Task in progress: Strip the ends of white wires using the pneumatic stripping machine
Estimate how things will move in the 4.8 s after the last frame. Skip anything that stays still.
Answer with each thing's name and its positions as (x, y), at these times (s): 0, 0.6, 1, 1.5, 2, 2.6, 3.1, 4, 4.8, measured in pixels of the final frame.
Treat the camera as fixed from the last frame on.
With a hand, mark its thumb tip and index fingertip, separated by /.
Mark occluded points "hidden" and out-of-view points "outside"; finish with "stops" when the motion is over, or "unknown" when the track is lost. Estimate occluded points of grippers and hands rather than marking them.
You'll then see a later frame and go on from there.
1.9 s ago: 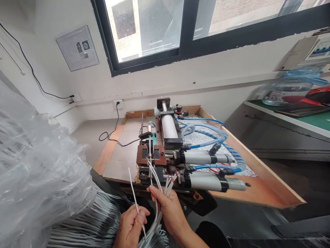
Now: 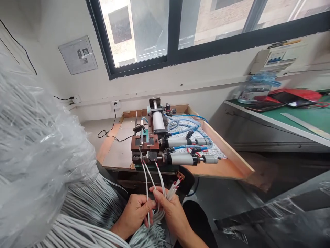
small bunch of white wires: (162, 201) (158, 194) (158, 183) (151, 166) (151, 179) (169, 188) (175, 187) (159, 191) (151, 164)
left hand: (155, 201)/(156, 215) (138, 172)/(142, 171) (124, 163)/(127, 165) (126, 164)/(128, 165) (135, 167)/(137, 164) (154, 195)/(157, 201) (158, 205)/(159, 214) (125, 171)/(128, 175) (125, 168)/(127, 172)
right hand: (154, 190)/(150, 191) (148, 191)/(147, 199) (149, 180)/(146, 186) (143, 163)/(141, 168) (142, 177)/(141, 184) (158, 186)/(161, 196) (167, 189)/(172, 198) (147, 188)/(148, 201) (145, 158)/(142, 163)

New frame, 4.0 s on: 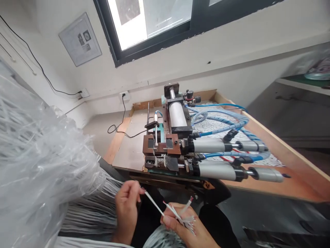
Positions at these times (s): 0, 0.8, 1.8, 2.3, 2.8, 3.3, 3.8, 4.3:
small bunch of white wires: (180, 219) (168, 175) (167, 232) (167, 232) (159, 233) (153, 227) (143, 209) (141, 206)
left hand: (134, 182)/(138, 189) (134, 178)/(137, 183) (154, 199)/(157, 205) (132, 192)/(144, 193) (160, 220)/(157, 214) (158, 220)/(159, 221) (147, 204)/(148, 205) (145, 199)/(146, 200)
right hand: (164, 213)/(166, 230) (159, 166)/(156, 172) (158, 234)/outside (158, 239)/outside (145, 238)/outside (143, 234)/(147, 247) (147, 224)/(148, 225) (148, 213)/(151, 220)

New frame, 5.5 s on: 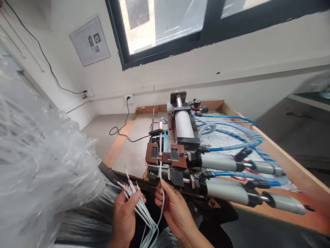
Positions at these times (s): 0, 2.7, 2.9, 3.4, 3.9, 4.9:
thick bundle of white wires: hidden hidden outside outside outside (135, 219)
left hand: (140, 191)/(139, 192) outside outside unknown
right hand: (161, 182)/(161, 189) outside/(45, 243) outside outside (161, 207)/(146, 225) outside

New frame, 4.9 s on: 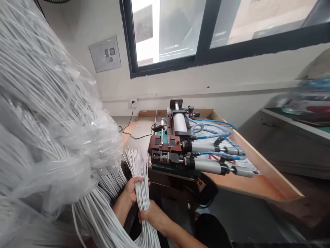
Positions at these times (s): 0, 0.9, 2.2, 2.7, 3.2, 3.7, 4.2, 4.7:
thick bundle of white wires: (142, 189) (145, 173) (146, 165) (144, 165) (143, 162) (143, 161) (148, 162) (145, 160)
left hand: (143, 174)/(147, 173) (155, 178)/(155, 171) (156, 169)/(153, 165) (153, 169)/(151, 164) (151, 166)/(149, 162) (153, 165)/(151, 162) (158, 169)/(156, 164) (155, 166)/(152, 162)
right hand: (142, 216)/(142, 215) (156, 169)/(152, 172) (160, 163)/(156, 168) (164, 164)/(162, 167) (164, 160)/(162, 163) (164, 158)/(163, 163) (162, 162)/(160, 167) (164, 156)/(161, 162)

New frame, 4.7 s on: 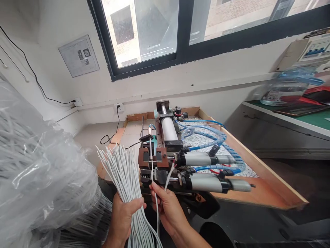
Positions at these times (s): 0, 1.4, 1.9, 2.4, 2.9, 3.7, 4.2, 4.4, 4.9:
thick bundle of white wires: (129, 192) (125, 198) (134, 202) (129, 199) (128, 198) (132, 197) (130, 192) (130, 192) (134, 196)
few white wires: (160, 186) (164, 206) hidden hidden hidden hidden hidden hidden hidden
few white wires: hidden hidden hidden (155, 196) (154, 194) (148, 191) (156, 187) (155, 185) (159, 193)
left hand: (143, 199)/(139, 192) (139, 206)/(135, 202) (149, 211)/(146, 201) (143, 207)/(139, 201) (142, 205)/(137, 200) (147, 205)/(145, 196) (144, 201)/(140, 197) (144, 201)/(140, 197) (147, 204)/(144, 196)
right hand: (153, 181)/(150, 188) (153, 209)/(156, 223) (151, 203)/(146, 204) (154, 200)/(153, 216) (154, 197)/(151, 208) (149, 196)/(145, 202) (156, 185)/(153, 192) (155, 184)/(153, 190) (151, 194)/(149, 198)

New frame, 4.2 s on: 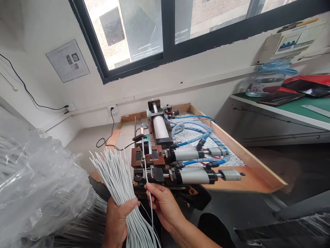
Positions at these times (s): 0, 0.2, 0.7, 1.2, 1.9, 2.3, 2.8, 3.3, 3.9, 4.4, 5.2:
few white wires: (148, 185) (147, 183) (151, 190) (155, 191) (159, 195) (159, 193) (153, 190) (159, 195) (166, 200) (169, 205) (171, 201)
right hand: (147, 184)/(146, 190) (147, 183)/(145, 188) (143, 192)/(142, 196) (147, 188)/(150, 198) (147, 198)/(145, 208) (148, 192)/(147, 201) (141, 195)/(142, 201) (149, 194)/(148, 204) (151, 202)/(152, 213) (155, 206)/(155, 217) (155, 202)/(153, 212)

